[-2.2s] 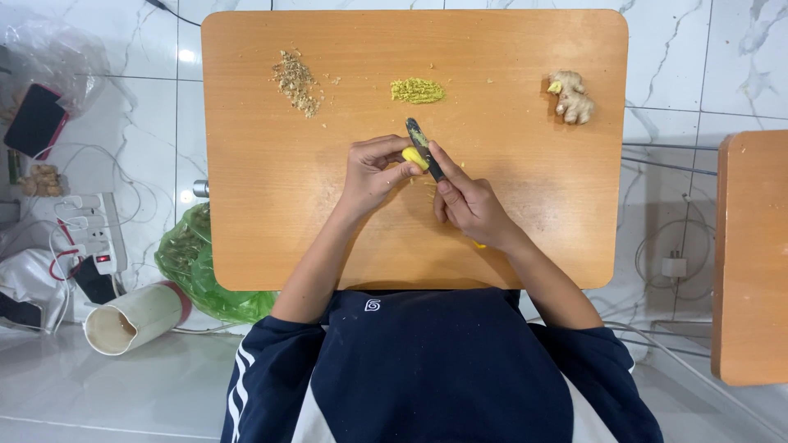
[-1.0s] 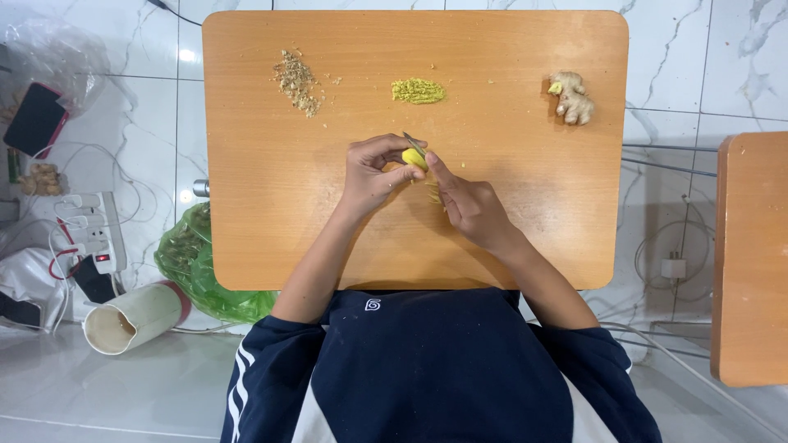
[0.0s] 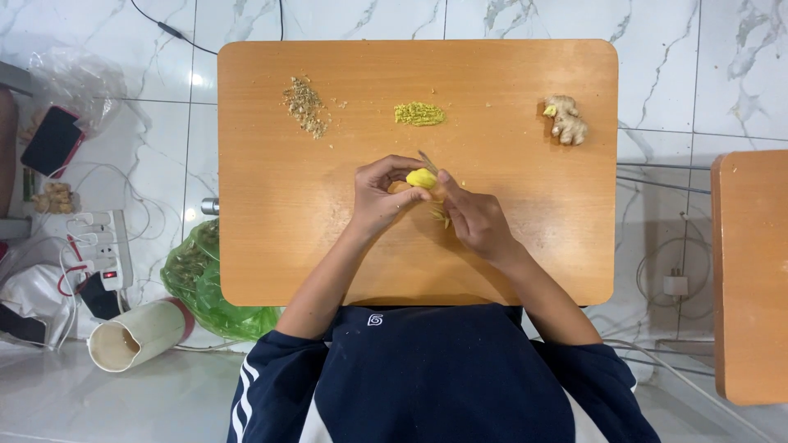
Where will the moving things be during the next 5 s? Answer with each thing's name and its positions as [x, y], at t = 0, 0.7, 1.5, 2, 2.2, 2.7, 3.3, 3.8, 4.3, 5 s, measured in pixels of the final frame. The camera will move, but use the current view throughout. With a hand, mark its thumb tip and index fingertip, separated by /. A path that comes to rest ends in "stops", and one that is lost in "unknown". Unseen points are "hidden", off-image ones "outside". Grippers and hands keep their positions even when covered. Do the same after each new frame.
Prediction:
knife with yellow handle: [448, 188] [488, 171] [479, 177] [468, 183] [467, 184] [452, 188] [449, 193] [443, 195] [444, 190] [446, 185]
peeled yellow ginger piece: [421, 178] [439, 185] [425, 170] [421, 166] [420, 168] [417, 168] [419, 170] [418, 170] [421, 170] [428, 174]
left hand: [437, 197]/[425, 163] [448, 196]/[448, 177] [416, 168]/[426, 152] [409, 164]/[422, 149] [410, 165]/[420, 149] [411, 169]/[416, 150] [415, 170]/[422, 147] [415, 168]/[421, 150] [422, 171]/[424, 149] [433, 179]/[432, 153]
right hand: [453, 199]/[439, 170] [453, 189]/[501, 129] [459, 198]/[483, 137] [477, 182]/[466, 146] [476, 181]/[461, 146] [457, 196]/[447, 158] [450, 198]/[437, 159] [447, 204]/[433, 172] [447, 201]/[435, 169] [449, 195]/[439, 163]

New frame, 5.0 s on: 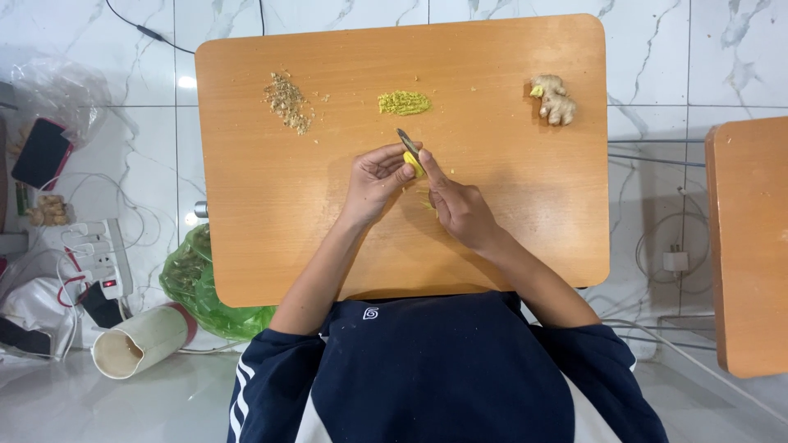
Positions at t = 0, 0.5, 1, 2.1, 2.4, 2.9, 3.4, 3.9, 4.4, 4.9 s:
knife with yellow handle: [430, 174] [430, 174] [463, 173] [449, 184] [449, 182] [444, 178] stops
peeled yellow ginger piece: [412, 164] [417, 168] [407, 160] [369, 137] [368, 138] [382, 152] [387, 161] stops
left hand: [417, 167]/[415, 142] [420, 175]/[420, 151] [402, 162]/[401, 126] [350, 134]/[368, 117] [351, 135]/[369, 120] [358, 134]/[385, 140] [363, 137]/[385, 154] [358, 130]/[385, 154] [357, 129]/[382, 154] [368, 129]/[384, 155]
right hand: [434, 184]/[421, 151] [435, 182]/[423, 144] [470, 171]/[462, 125] [432, 191]/[437, 189] [430, 192]/[429, 179] [435, 179]/[425, 160] stops

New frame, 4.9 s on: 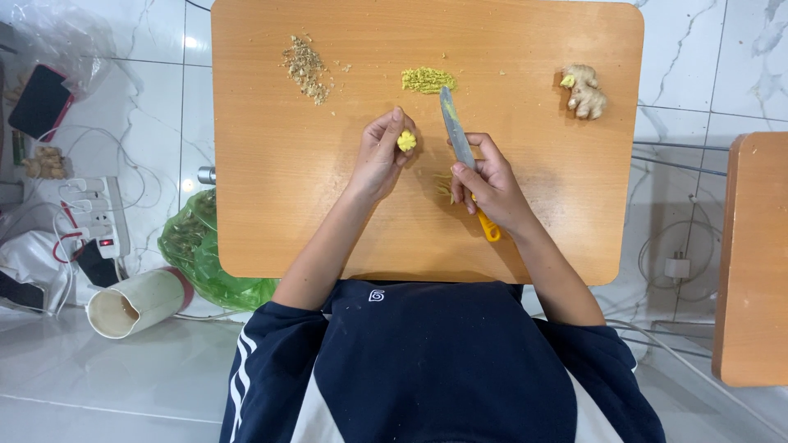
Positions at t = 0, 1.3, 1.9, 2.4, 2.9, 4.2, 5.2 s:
knife with yellow handle: [467, 164] [502, 139] [517, 180] [506, 189] [510, 203] [482, 221] [469, 186]
peeled yellow ginger piece: [406, 140] [351, 152] [339, 155] stops
left hand: [398, 106]/[410, 135] [358, 152]/[361, 144] [420, 171]/[430, 173] [446, 182]/[451, 176] [438, 179]/[446, 179] [437, 143]/[436, 143] [436, 150]/[433, 151]
right hand: [456, 164]/[450, 138] [490, 156]/[496, 108] [506, 193]/[524, 142] [480, 198]/[517, 141] [487, 203]/[522, 155] [485, 226]/[468, 212] [470, 184]/[457, 165]

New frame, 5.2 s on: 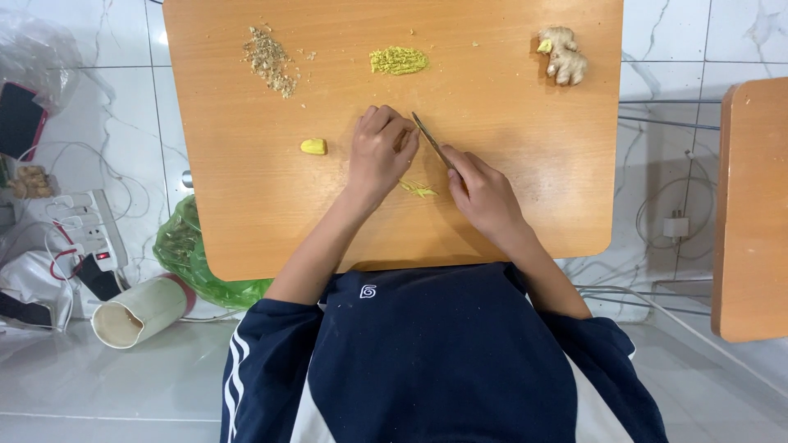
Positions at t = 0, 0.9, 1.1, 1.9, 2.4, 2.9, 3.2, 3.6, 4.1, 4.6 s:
knife with yellow handle: [452, 169] [458, 161] [459, 166] [449, 159] [446, 156] [452, 155] [461, 159] [457, 161] [456, 160] [472, 154]
right hand: [452, 167]/[437, 147] [461, 161]/[446, 136] [451, 168]/[444, 141] [452, 166]/[437, 151] [449, 167]/[435, 155] [452, 161]/[438, 144] [459, 159]/[441, 132] [455, 163]/[438, 140] [455, 164]/[436, 140] [471, 152]/[454, 125]

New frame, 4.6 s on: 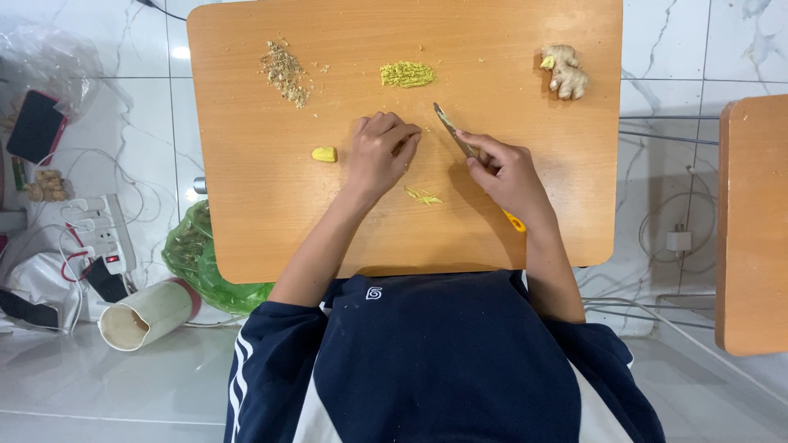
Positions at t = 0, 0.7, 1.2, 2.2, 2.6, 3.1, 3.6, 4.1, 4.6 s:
knife with yellow handle: [475, 162] [455, 169] stops
left hand: [417, 136]/[418, 135] [404, 127]/[412, 123] [406, 160]/[405, 161] [418, 142]/[418, 147] [417, 142]/[417, 146] [418, 142]/[418, 146] [417, 145]/[417, 147] [418, 143]/[416, 146] [412, 143]/[415, 139]
right hand: [474, 161]/[458, 135] [454, 175]/[436, 154] [455, 172]/[437, 149] [454, 171]/[439, 159] [455, 172]/[438, 152] [453, 173]/[436, 159] stops

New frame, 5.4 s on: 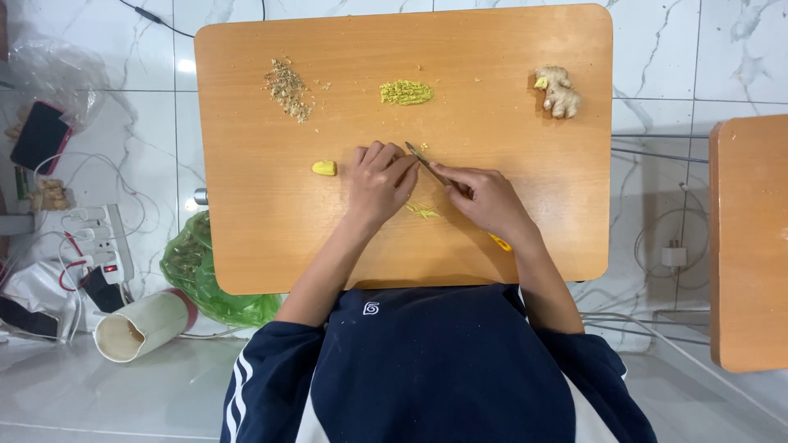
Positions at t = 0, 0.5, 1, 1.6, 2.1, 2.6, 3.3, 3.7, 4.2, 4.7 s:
knife with yellow handle: [453, 188] [462, 183] [459, 186] [457, 190] [451, 205] [460, 188] [459, 190] [456, 203] [468, 197] [473, 175]
thin ginger strip: [415, 210] [415, 210] [415, 206] [409, 198] [401, 171] [402, 201] [403, 193] [380, 146] [402, 170] [407, 168]
left hand: [416, 161]/[415, 162] [415, 164]/[419, 160] [409, 210]/[414, 199] [404, 200]/[405, 191] [398, 176]/[401, 165] [389, 206]/[397, 195] [399, 201]/[414, 185] [381, 154]/[385, 140] [402, 176]/[400, 168] [399, 173]/[403, 167]
right hand: [449, 192]/[429, 172] [460, 184]/[443, 158] [455, 186]/[438, 163] [453, 190]/[437, 165] [445, 205]/[425, 187] [456, 188]/[440, 164] [454, 188]/[436, 165] [461, 207]/[440, 194] [476, 200]/[451, 194] [488, 178]/[457, 166]

